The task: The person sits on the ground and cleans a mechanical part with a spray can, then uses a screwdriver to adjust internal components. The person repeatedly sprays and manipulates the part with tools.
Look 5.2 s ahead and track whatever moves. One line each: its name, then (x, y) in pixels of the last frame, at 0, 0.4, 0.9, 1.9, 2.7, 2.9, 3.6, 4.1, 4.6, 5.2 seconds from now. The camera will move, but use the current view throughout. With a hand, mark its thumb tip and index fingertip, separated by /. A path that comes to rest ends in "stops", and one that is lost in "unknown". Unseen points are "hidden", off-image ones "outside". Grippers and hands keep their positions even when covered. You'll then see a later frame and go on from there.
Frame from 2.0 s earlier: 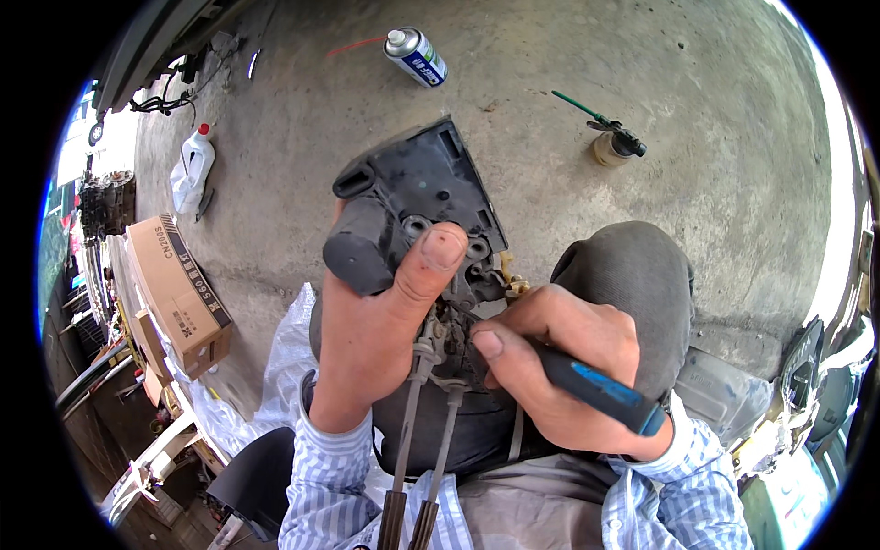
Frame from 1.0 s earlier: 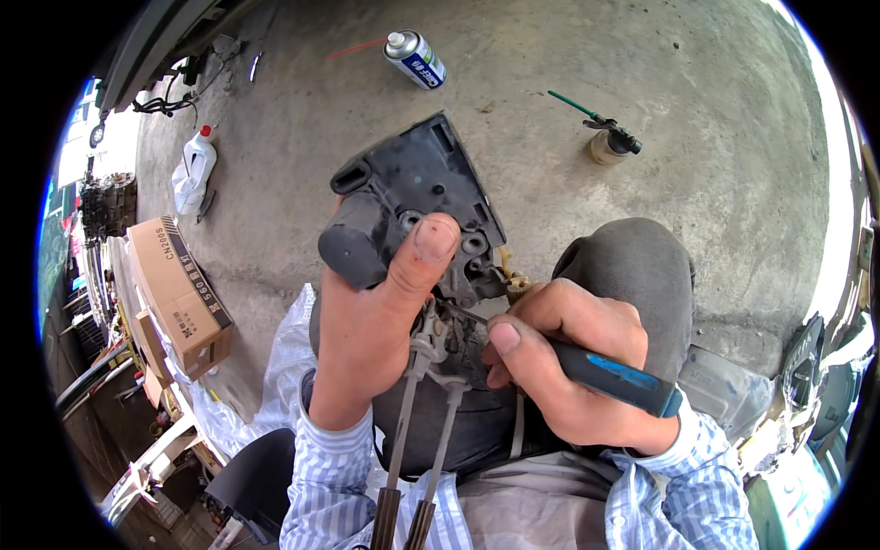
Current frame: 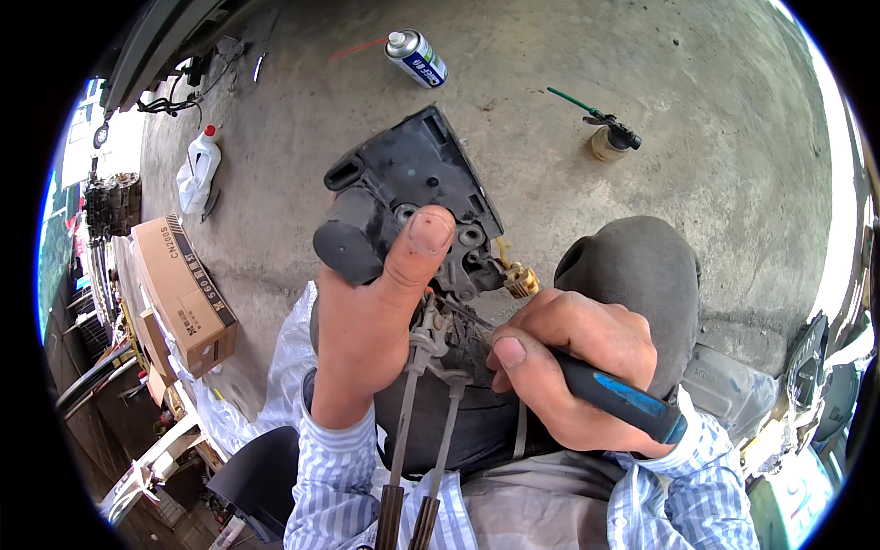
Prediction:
black car door latch with cables: (422, 205) (431, 212) (433, 202) (400, 197) (407, 186) (407, 186) (413, 191) (421, 204) (421, 202) (349, 214)
black and blue screwdriver: (567, 371) (567, 354) (571, 342) (529, 324) (524, 293) (528, 294) (510, 311) (562, 307) (494, 402) (572, 298)
left hand: (432, 205)/(431, 202) (451, 223)/(432, 199) (452, 202)/(433, 183) (417, 187)/(409, 186) (422, 175)/(410, 177) (419, 175)/(414, 178) (433, 180)/(420, 179) (403, 163)/(413, 170) (384, 157)/(409, 162) (271, 172)/(363, 160)
right hand: (502, 338)/(518, 349) (498, 325)/(524, 341) (499, 320)/(520, 338) (472, 309)/(482, 305) (469, 275)/(482, 292) (471, 279)/(482, 294) (457, 296)/(470, 299) (504, 279)/(514, 297) (451, 357)/(463, 342) (538, 299)/(523, 290)

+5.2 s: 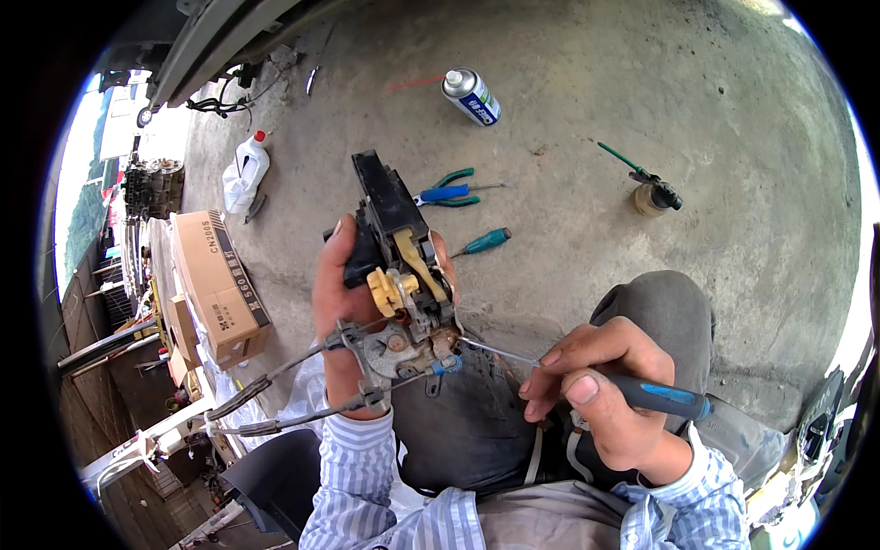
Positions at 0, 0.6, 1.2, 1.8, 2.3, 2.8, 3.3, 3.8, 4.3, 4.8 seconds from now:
black car door latch with cables: (410, 272) (413, 271) (411, 282) (467, 291) (431, 278) (433, 266) (436, 265) (446, 261) (439, 262) (447, 254)
black and blue screwdriver: (598, 381) (540, 414) (623, 383) (530, 390) (608, 385) (633, 382) (609, 399) (590, 435) (615, 413) (603, 406)
left hand: (335, 222)/(425, 223) (344, 224)/(427, 227) (342, 224)/(438, 226) (409, 239)/(495, 246) (365, 232)/(460, 239) (371, 223)/(454, 229) (377, 218)/(462, 228) (381, 217)/(455, 224) (378, 216)/(460, 227) (382, 215)/(450, 214)
right hand: (571, 381)/(559, 368) (498, 402)/(507, 389) (563, 381)/(574, 383) (472, 418)/(477, 387) (657, 358)/(572, 357) (627, 380)/(620, 357) (561, 404)/(572, 390) (548, 430)/(551, 423) (564, 411)/(574, 401) (557, 399)/(563, 392)

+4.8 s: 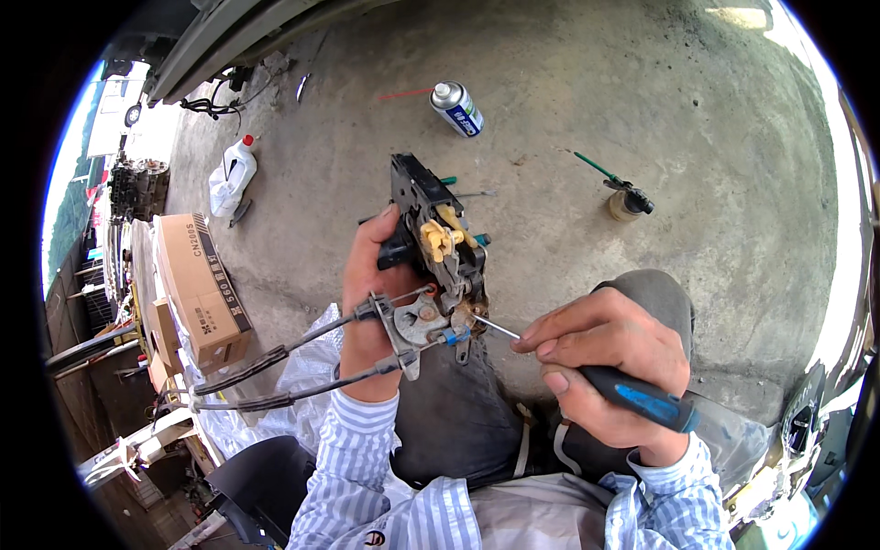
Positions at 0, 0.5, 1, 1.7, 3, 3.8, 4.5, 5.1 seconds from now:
black car door latch with cables: (437, 247) (439, 259) (422, 271) (388, 254) (407, 257) (409, 254) (409, 257) (431, 260)
black and blue screwdriver: (584, 371) (592, 361) (646, 336) (598, 357) (564, 416) (567, 401) (561, 411) (522, 352)
left hand: (379, 210)/(440, 212) (375, 216)/(437, 216) (360, 226)/(446, 223) (341, 222)/(413, 211) (351, 219)/(419, 216) (356, 217)/(423, 213) (357, 214)/(434, 215) (364, 218)/(444, 213)
right hand: (542, 368)/(548, 358) (566, 356)/(568, 351) (668, 321)/(644, 324) (603, 378)/(595, 344) (525, 398)/(527, 385) (528, 395)/(525, 382) (522, 398)/(523, 386) (458, 395)/(506, 354)

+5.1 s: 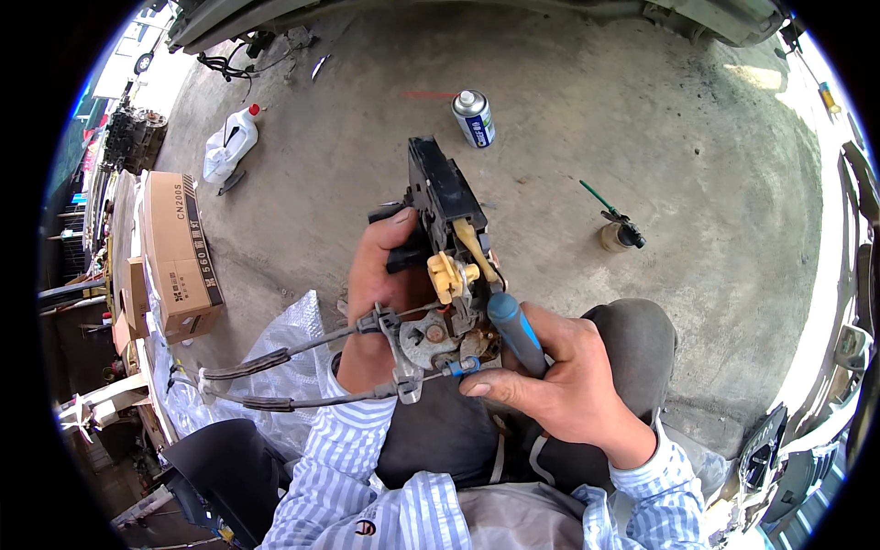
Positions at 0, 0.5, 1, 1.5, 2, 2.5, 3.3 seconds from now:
black car door latch with cables: (454, 258) (451, 263) (462, 264) (457, 262) (533, 294) (551, 302) (558, 304)
black and blue screwdriver: (529, 357) (518, 355) (538, 349) (665, 370) (648, 414) (637, 413) (650, 416)
left hand: (389, 206)/(468, 216) (396, 212)/(466, 227) (410, 216)/(478, 217) (402, 216)/(470, 213) (501, 251)/(554, 274) (527, 260)/(568, 276) (539, 263)/(580, 280)
right hand: (465, 394)/(512, 358) (464, 382)/(498, 339) (487, 377)/(518, 343) (758, 395)/(671, 334) (634, 427)/(637, 407) (611, 415)/(611, 402) (624, 418)/(616, 408)

